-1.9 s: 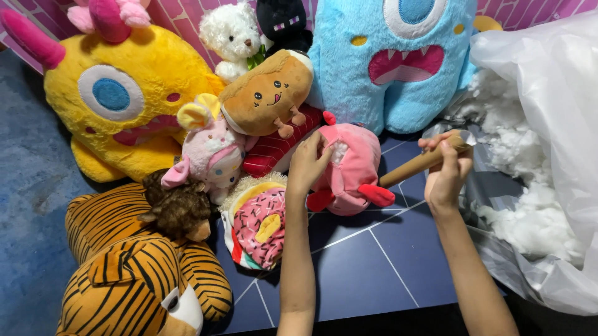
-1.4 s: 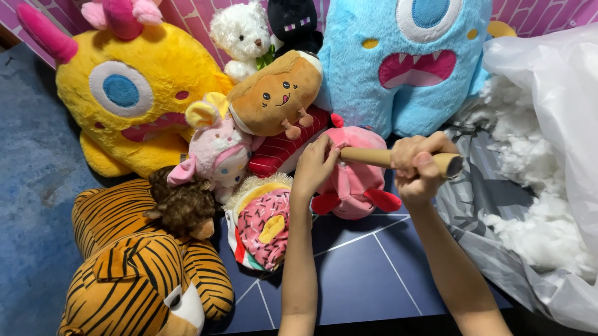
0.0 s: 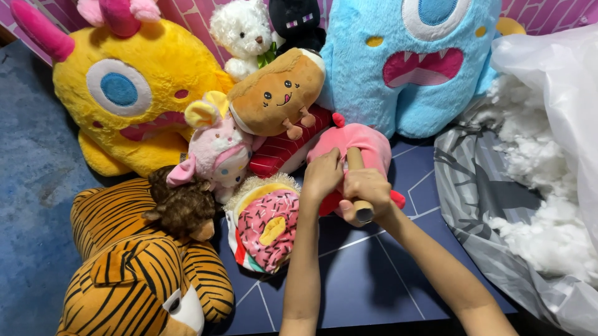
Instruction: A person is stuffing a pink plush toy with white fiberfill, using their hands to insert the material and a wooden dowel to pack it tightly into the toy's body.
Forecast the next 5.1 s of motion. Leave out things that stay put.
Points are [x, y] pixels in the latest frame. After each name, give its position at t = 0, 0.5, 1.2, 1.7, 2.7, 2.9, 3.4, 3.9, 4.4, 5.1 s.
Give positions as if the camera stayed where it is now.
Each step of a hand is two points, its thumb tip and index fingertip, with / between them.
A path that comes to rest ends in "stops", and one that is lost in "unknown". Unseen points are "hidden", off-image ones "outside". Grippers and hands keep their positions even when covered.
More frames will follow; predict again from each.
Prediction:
brown cardboard tube dowel: [359, 181] [386, 177] [385, 172] [388, 171] [443, 165] [428, 175] [412, 180] stops
round pink plush toy with red limbs: [349, 168] [351, 173] [354, 174] [354, 173] [358, 173] stops
left hand: [342, 161]/[339, 165] [343, 156]/[340, 161] [355, 156]/[352, 163] [349, 158]/[347, 165] [350, 153]/[344, 159] [351, 155]/[345, 159] [352, 155]/[346, 158] [350, 154]/[345, 158] [348, 157]/[343, 160] [353, 156]/[348, 158]
right hand: [336, 199]/[346, 204] [391, 188]/[391, 199] [387, 161]/[385, 175] [390, 168]/[388, 181] [452, 148]/[448, 165] [427, 173]/[424, 177] [417, 216]/[408, 194] [410, 176]/[407, 168] [373, 158]/[381, 156] [415, 136]/[415, 130]

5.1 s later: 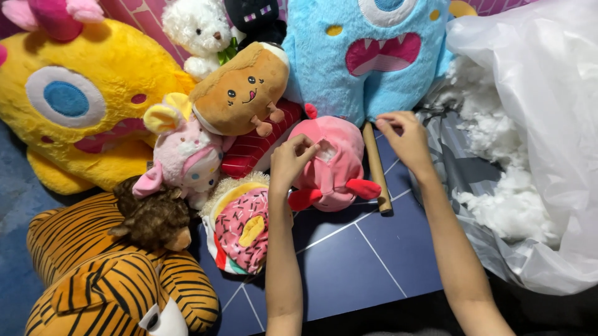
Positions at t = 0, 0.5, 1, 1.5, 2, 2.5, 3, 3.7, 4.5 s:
clump of white fiberfill: hidden hidden hidden [455, 116] [433, 129] [424, 125] [430, 122] [418, 131] [426, 130]
right hand: [378, 121]/[378, 116] [482, 102]/[515, 97] [473, 66]/[504, 62] [446, 133]/[460, 129] [423, 151]/[426, 139] [415, 138]/[421, 123] [414, 132]/[423, 135] [423, 136]/[429, 127] [427, 128]/[443, 133]

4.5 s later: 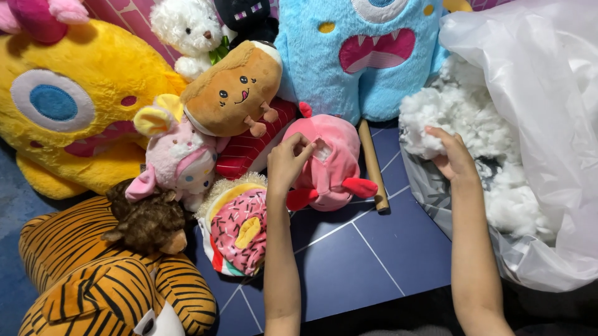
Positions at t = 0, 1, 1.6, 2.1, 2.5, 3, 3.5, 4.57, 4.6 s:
clump of white fiberfill: [423, 126] [417, 127] [420, 116] [405, 132] [363, 125] [315, 146] [314, 150] [321, 149] [320, 149]
right hand: [424, 124]/[440, 129] [420, 132]/[424, 128] [427, 127]/[456, 73] [423, 109]/[429, 104] [395, 95]/[375, 99] [312, 141]/[314, 131] [321, 155]/[324, 118] [381, 147]/[378, 126] [380, 148]/[377, 128]

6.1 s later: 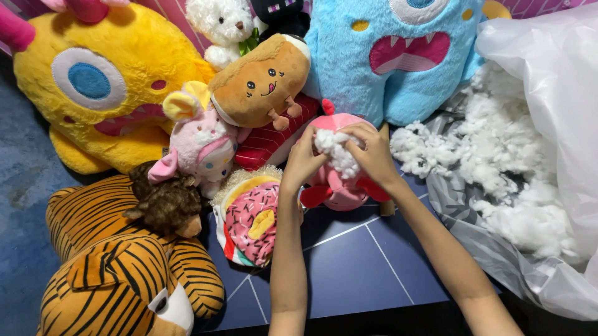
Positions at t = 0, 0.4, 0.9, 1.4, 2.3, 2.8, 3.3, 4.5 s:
brown cardboard tube dowel: [386, 168] [386, 168] [386, 168] [386, 168] [386, 168] [386, 168] [386, 168] [454, 153]
small tuft of white fiberfill: [344, 157] [338, 160] [346, 158] [341, 161] [339, 167] [336, 169] [335, 166] [338, 161]
right hand: [343, 141]/[337, 135] [343, 152]/[341, 154] [381, 120]/[377, 106] [341, 148]/[339, 144] [337, 153]/[331, 149] [335, 155]/[330, 153] [351, 163]/[331, 154] [490, 138]/[473, 159]

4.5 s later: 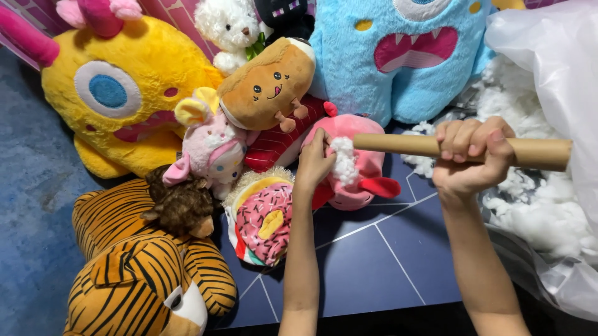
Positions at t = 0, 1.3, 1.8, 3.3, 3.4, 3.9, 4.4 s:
brown cardboard tube dowel: [453, 148] [450, 152] [401, 162] [401, 158] [418, 160] [396, 151] [408, 143]
left hand: [330, 155]/[327, 145] [330, 153]/[320, 149] [336, 153]/[329, 145] [341, 156]/[334, 147] [340, 154]/[332, 147] [351, 162]/[346, 152] [329, 153]/[328, 146]
right hand: [492, 132]/[476, 154] [480, 141]/[471, 157] [407, 159]/[406, 174] [404, 147]/[403, 167] [425, 147]/[422, 169] [398, 137]/[396, 154] [432, 128]/[425, 146]

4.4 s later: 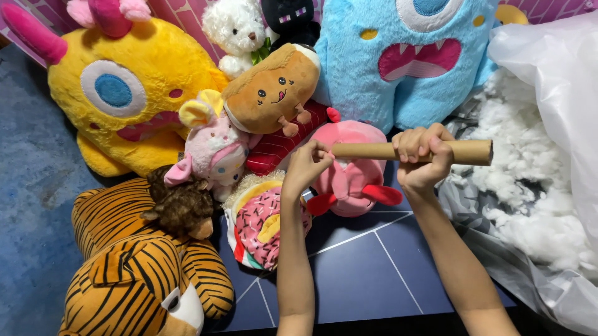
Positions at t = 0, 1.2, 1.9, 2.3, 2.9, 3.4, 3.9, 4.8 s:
brown cardboard tube dowel: [409, 151] [385, 180] [367, 173] [387, 158] [387, 161] [399, 164] [403, 165] [483, 147]
left hand: [331, 159]/[330, 152] [336, 156]/[339, 145] [339, 161]/[339, 149] [339, 159]/[339, 147] [344, 153]/[348, 145] [338, 159]/[337, 145] [342, 165]/[341, 152] [338, 160]/[330, 150]
right hand: [433, 138]/[426, 155] [372, 180]/[378, 198] [351, 167]/[357, 185] [380, 148]/[382, 168] [383, 148]/[383, 166] [402, 155]/[400, 173] [403, 152]/[400, 172] [496, 132]/[490, 147]

